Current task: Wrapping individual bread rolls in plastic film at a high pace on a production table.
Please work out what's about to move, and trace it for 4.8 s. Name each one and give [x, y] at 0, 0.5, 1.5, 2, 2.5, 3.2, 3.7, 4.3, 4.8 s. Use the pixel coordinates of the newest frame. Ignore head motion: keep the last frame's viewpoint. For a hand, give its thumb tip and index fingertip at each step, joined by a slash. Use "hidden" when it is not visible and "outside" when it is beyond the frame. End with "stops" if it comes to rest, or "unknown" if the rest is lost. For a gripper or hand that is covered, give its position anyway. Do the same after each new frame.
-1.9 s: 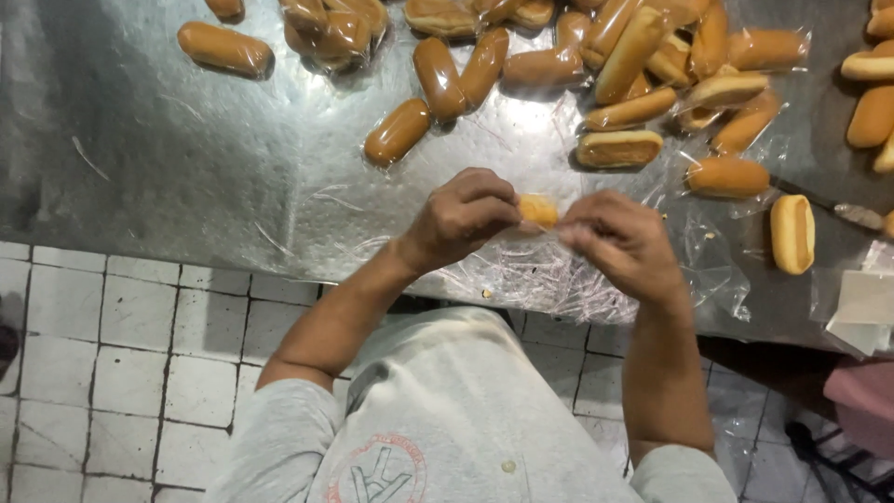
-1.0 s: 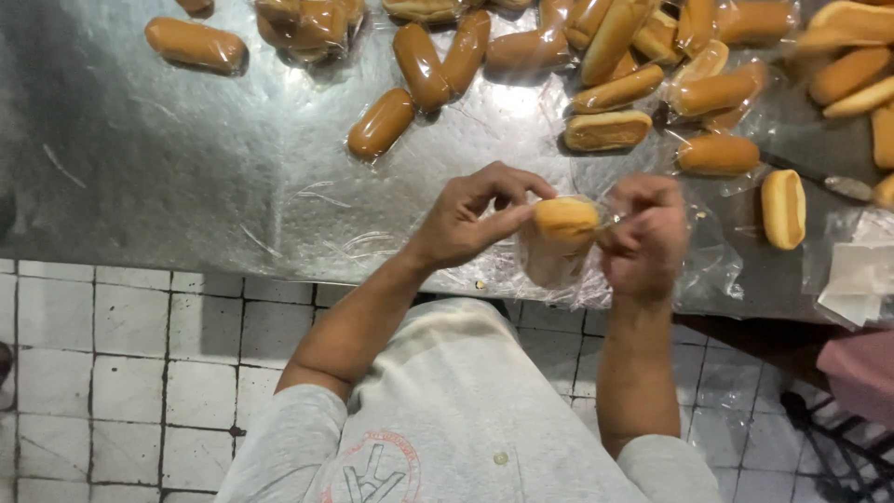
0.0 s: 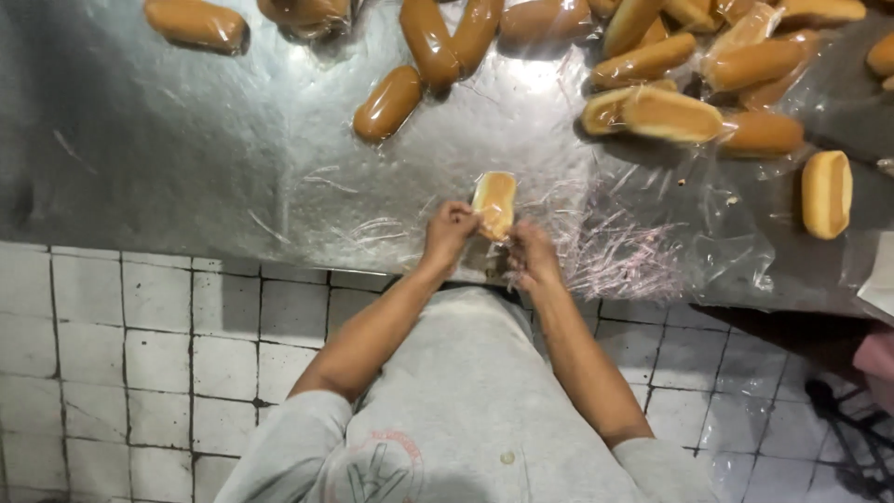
bread roll in clear wrapper: [493, 204] [481, 186] [355, 45] stops
bread roll in clear wrapper: hidden [613, 197] [494, 211] [492, 216] [486, 226] [489, 164] [395, 51] outside outside
bread roll in clear wrapper: [612, 110] [612, 110] [612, 110] [612, 110] [612, 110] [612, 110] [622, 109] [546, 155] [489, 240]
left hand: [479, 213]/[472, 203] [472, 202]/[476, 187] [495, 246]/[509, 191] [489, 222]/[484, 217] [479, 238]/[477, 225] [472, 181]/[464, 173] [404, 117]/[356, 104] [552, 195]/[549, 154] [500, 258]/[507, 219]
right hand: [505, 222]/[513, 222] [527, 207]/[530, 207] [531, 194]/[538, 182] [517, 245]/[519, 240] [495, 252]/[505, 248] [506, 195]/[517, 185] [611, 116]/[604, 135] [533, 210]/[554, 199] [518, 238]/[546, 200]

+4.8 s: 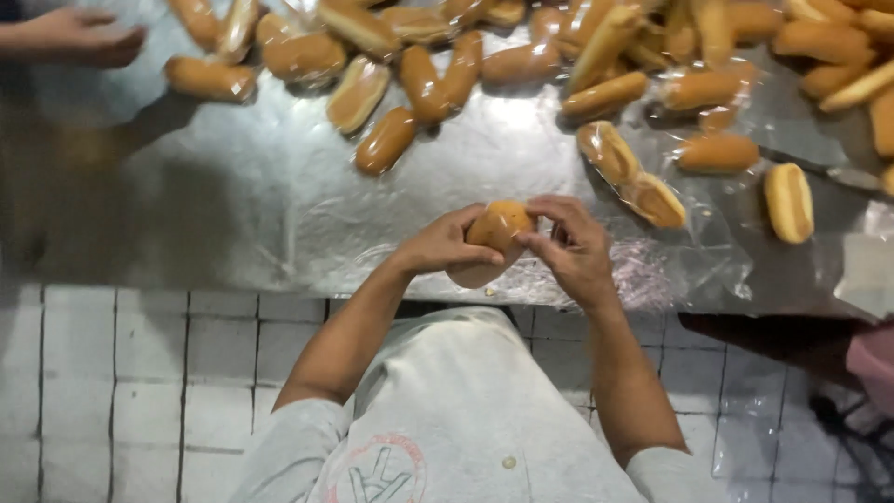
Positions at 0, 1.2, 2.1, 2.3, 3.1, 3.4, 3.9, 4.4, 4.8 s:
bread roll in clear wrapper: [492, 242] [497, 215] [488, 224] [511, 223] [503, 233] [482, 205] [502, 213] [489, 205] [485, 205]
left hand: [502, 261]/[505, 226] [484, 223]/[499, 217] [498, 226]/[501, 204] [514, 232]/[511, 209] [508, 218]/[512, 212] [486, 195]/[486, 182] [494, 218]/[492, 201] [492, 220]/[493, 214] [484, 212]/[483, 210]
right hand: [518, 238]/[540, 202] [502, 249]/[511, 232] [497, 240]/[506, 237] [541, 233]/[557, 233] [557, 234]/[569, 189] [499, 220]/[504, 212] [516, 203]/[519, 198] [495, 217]/[500, 211] [489, 225]/[498, 223]

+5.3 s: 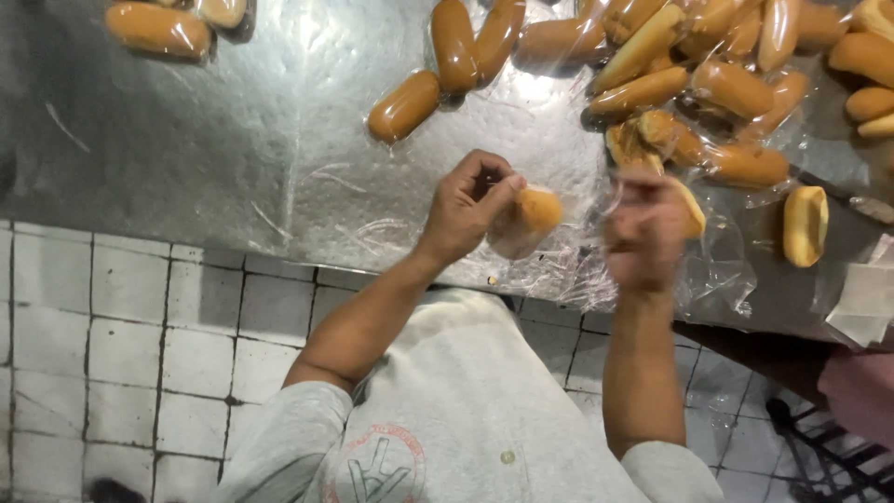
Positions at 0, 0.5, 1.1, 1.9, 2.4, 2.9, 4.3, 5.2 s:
bread roll in clear wrapper: [527, 221] [497, 160] [488, 190] outside outside outside hidden hidden
bread roll in clear wrapper: [630, 147] [630, 147] [630, 147] [634, 153] [541, 201] [523, 247] [518, 237] [433, 123]
left hand: [516, 179]/[511, 178] [488, 140]/[482, 145] [488, 231]/[504, 202] [480, 211]/[476, 201] [545, 236]/[553, 190] [518, 254]/[532, 209] [522, 197]/[512, 199] [399, 146]/[386, 143]
right hand: [650, 214]/[634, 210] [548, 165]/[552, 170] [515, 226]/[514, 226] [625, 175]/[665, 171] [645, 206]/[656, 172] [549, 227]/[551, 216] [604, 236]/[602, 207] [538, 170]/[547, 185]

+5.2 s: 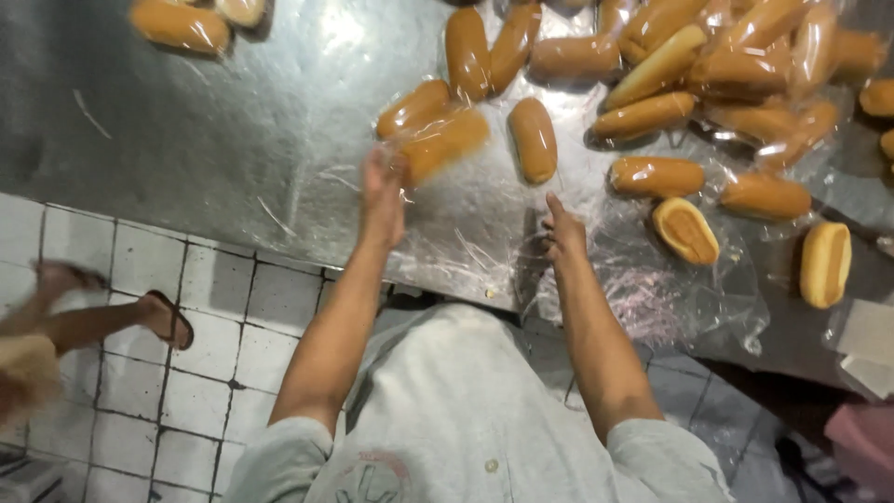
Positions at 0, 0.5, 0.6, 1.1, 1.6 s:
bread roll in clear wrapper: [532, 138] [529, 256] [515, 288] [515, 238] [489, 254]
left hand: [406, 163]/[394, 159] [540, 268]/[561, 211] [529, 267]/[531, 249] [512, 262]/[505, 262] [484, 250]/[480, 239]
right hand: [547, 194]/[557, 209] [556, 244]/[551, 237] [548, 265]/[542, 256] [511, 269]/[518, 261] [586, 281]/[585, 283]

